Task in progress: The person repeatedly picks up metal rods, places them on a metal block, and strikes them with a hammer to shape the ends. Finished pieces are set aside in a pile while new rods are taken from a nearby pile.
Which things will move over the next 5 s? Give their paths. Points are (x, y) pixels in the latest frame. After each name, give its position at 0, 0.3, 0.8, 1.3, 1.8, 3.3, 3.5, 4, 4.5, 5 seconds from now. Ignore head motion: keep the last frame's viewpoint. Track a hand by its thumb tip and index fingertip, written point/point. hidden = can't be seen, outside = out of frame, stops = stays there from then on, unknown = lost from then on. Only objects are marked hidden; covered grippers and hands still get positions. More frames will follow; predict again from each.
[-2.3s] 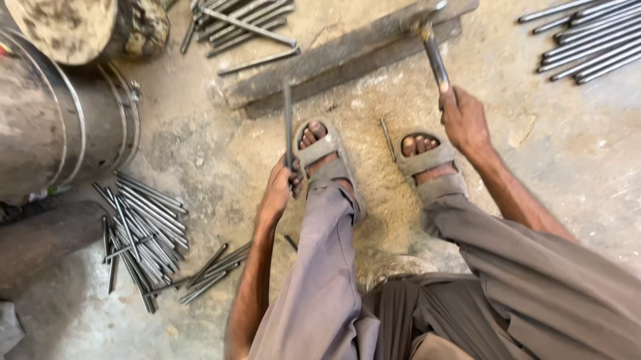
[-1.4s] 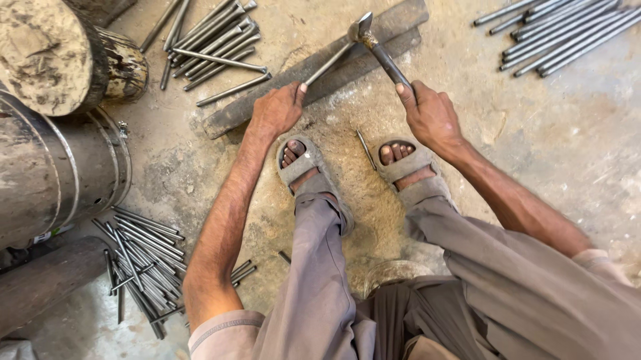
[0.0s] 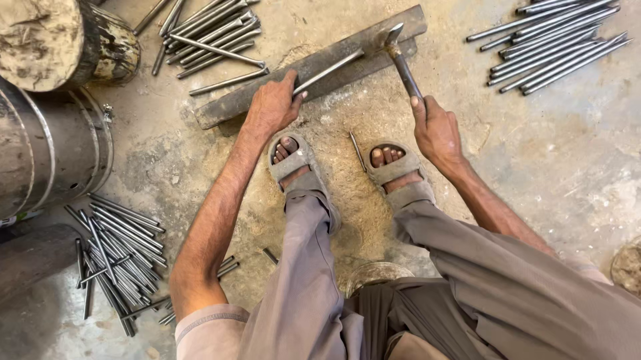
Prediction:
hammer: (403, 66) (397, 65) (493, 40) (441, 36) (386, 73) (382, 63) (389, 52) (409, 56) (388, 48) (388, 71)
steel rod: (325, 73) (326, 71) (330, 70) (326, 72) (326, 73) (317, 74) (319, 72) (323, 73) (329, 89) (304, 148)
left hand: (304, 95)/(294, 83) (304, 89)/(294, 86) (303, 93)/(291, 95) (301, 93)/(290, 95) (299, 94)/(289, 95) (299, 97)/(288, 99) (302, 95)/(288, 98) (303, 91)/(289, 97) (313, 116)/(302, 115) (291, 139)/(292, 137)
right hand: (413, 99)/(420, 114) (410, 102)/(413, 116) (478, 84)/(456, 75) (430, 85)/(428, 79) (402, 99)/(408, 108) (397, 92)/(405, 106) (409, 89)/(409, 100) (418, 84)/(415, 95) (406, 83)/(411, 88) (405, 102)/(412, 113)

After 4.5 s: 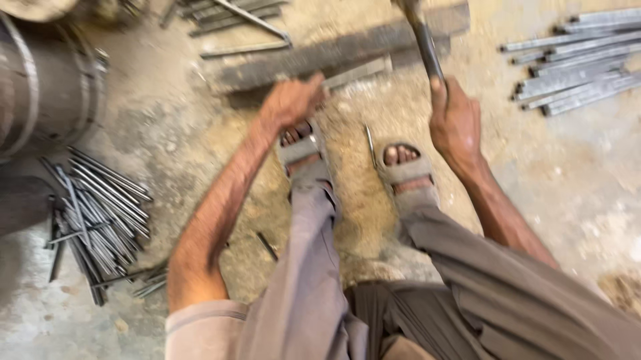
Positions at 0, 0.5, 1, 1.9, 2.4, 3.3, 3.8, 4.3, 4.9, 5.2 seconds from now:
hammer: (425, 42) (416, 67) (417, 67) (439, 93) (435, 86) (428, 72) (420, 75) (418, 71) (460, 44) (415, 59)
steel rod: (351, 76) (318, 133) (246, 55) stops
steel rod: hidden hidden hidden hidden (117, 175) (193, 184) (198, 146) (306, 76) (349, 60) (350, 57)
left hand: (328, 102)/(316, 99) (305, 122)/(304, 120) (242, 48)/(210, 11) (151, 184)/(135, 190) (154, 182)/(139, 196) (172, 189)/(163, 195) (226, 156)/(214, 151) (278, 114)/(280, 112) (318, 79)/(311, 78) (317, 76)/(311, 76)
right hand: (436, 82)/(438, 89) (428, 102)/(431, 115) (426, 100)/(431, 114) (442, 107)/(446, 115) (445, 112)/(445, 114) (438, 112)/(441, 124) (428, 105)/(430, 118) (428, 98)/(427, 117) (469, 90)/(456, 107) (428, 90)/(431, 105)

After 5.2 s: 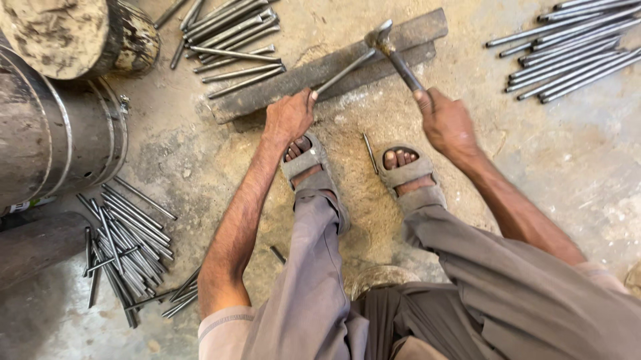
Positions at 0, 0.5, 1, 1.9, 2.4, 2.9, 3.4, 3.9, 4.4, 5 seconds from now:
hammer: (402, 67) (411, 61) (408, 68) (472, 26) (475, 37) (461, 27) (443, 39) (410, 75) stops
steel rod: (343, 73) (343, 71) (343, 75) (344, 72) (348, 70) (351, 67) (352, 68) (336, 128) (336, 142) (270, 49)
left hand: (313, 94)/(309, 94) (317, 99)/(311, 103) (317, 94)/(309, 94) (320, 95)/(307, 97) (318, 96)/(308, 99) (325, 90)/(313, 97) (323, 90)/(314, 94) (325, 129)/(321, 124) (327, 148)/(323, 143) (262, 79)/(251, 82)
right hand: (418, 94)/(425, 107) (431, 87)/(432, 100) (418, 101)/(424, 106) (477, 55)/(465, 77) (477, 61)/(464, 77) (460, 72)/(451, 84) (446, 82)/(447, 94) (420, 103)/(426, 114) (419, 103)/(421, 115) (421, 101)/(427, 114)

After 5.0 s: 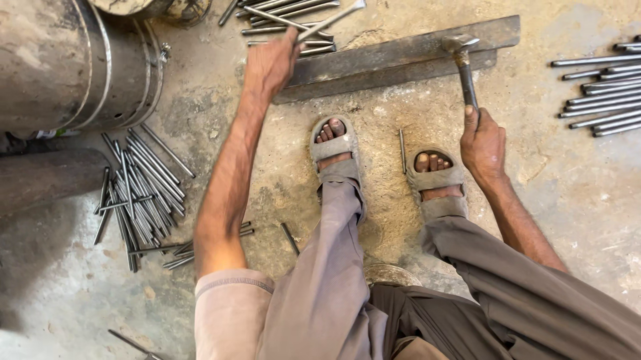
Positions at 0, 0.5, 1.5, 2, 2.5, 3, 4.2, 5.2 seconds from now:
hammer: (467, 82) (476, 76) (485, 76) (493, 71) (471, 69) (472, 74) (493, 55) (529, 51)
steel rod: (327, 22) (306, 46) stops
steel rod: (168, 150) (168, 150) (253, 154) (406, 72) (400, 58) (398, 55) (394, 63) (398, 61)
left hand: (309, 53)/(297, 54) (257, 106)/(239, 98) (255, 171)/(259, 175) (365, 101)/(361, 100) (365, 77)/(360, 78) (364, 78)/(359, 74) (364, 83)/(359, 73) (367, 78)/(350, 81)
right hand: (469, 107)/(471, 122) (483, 107)/(481, 125) (488, 106)/(487, 125) (498, 105)/(488, 130) (485, 97)/(480, 118) (489, 103)/(491, 111) (498, 98)/(492, 118) (532, 84)/(512, 98)

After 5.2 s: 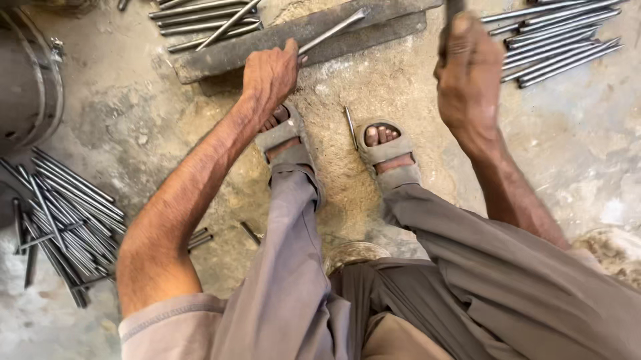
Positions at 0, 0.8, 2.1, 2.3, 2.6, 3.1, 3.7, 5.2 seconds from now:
hammer: (455, 8) (391, 31) (387, 38) (412, 2) (395, 47) (386, 32) (387, 45) hidden
steel rod: (332, 32) (325, 34) (322, 34) (325, 34) (325, 37) (324, 37) (295, 100) hidden
left hand: (302, 54)/(284, 59) (296, 66)/(281, 72) (295, 61)/(279, 66) (296, 53)/(282, 58) (300, 55)/(282, 62) (303, 63)/(285, 68) (274, 91)/(269, 88) (126, 193)/(92, 208)
right hand: (461, 43)/(445, 59) (403, 64)/(410, 76) (397, 65)/(402, 79) (433, 47)/(427, 64) (412, 68)/(418, 76) (401, 60)/(411, 72) (396, 71)/(402, 84) (429, 76)/(430, 95)

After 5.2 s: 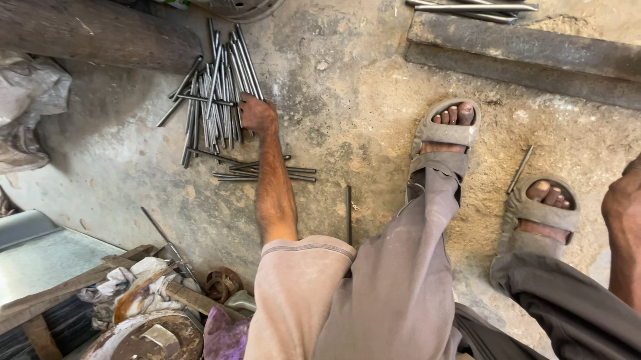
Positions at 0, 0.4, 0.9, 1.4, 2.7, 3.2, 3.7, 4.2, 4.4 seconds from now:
hammer: hidden outside (635, 140) outside outside outside outside (638, 107) outside
steel rod: hidden hidden hidden (292, 140) (562, 65) (562, 65) (550, 65) (554, 58) (557, 59)
left hand: (269, 101)/(240, 98) (270, 107)/(247, 106) (258, 126)/(240, 128) (278, 129)/(269, 124) (515, 76)/(502, 75) (507, 78)/(494, 78) (507, 82)/(508, 60) (502, 67)/(486, 64) (507, 61)/(494, 58)
right hand: (638, 165)/(616, 183) outside/(631, 168) (631, 162)/(610, 178) (632, 152)/(611, 169) outside outside outside/(628, 176) (634, 141)/(611, 162) outside

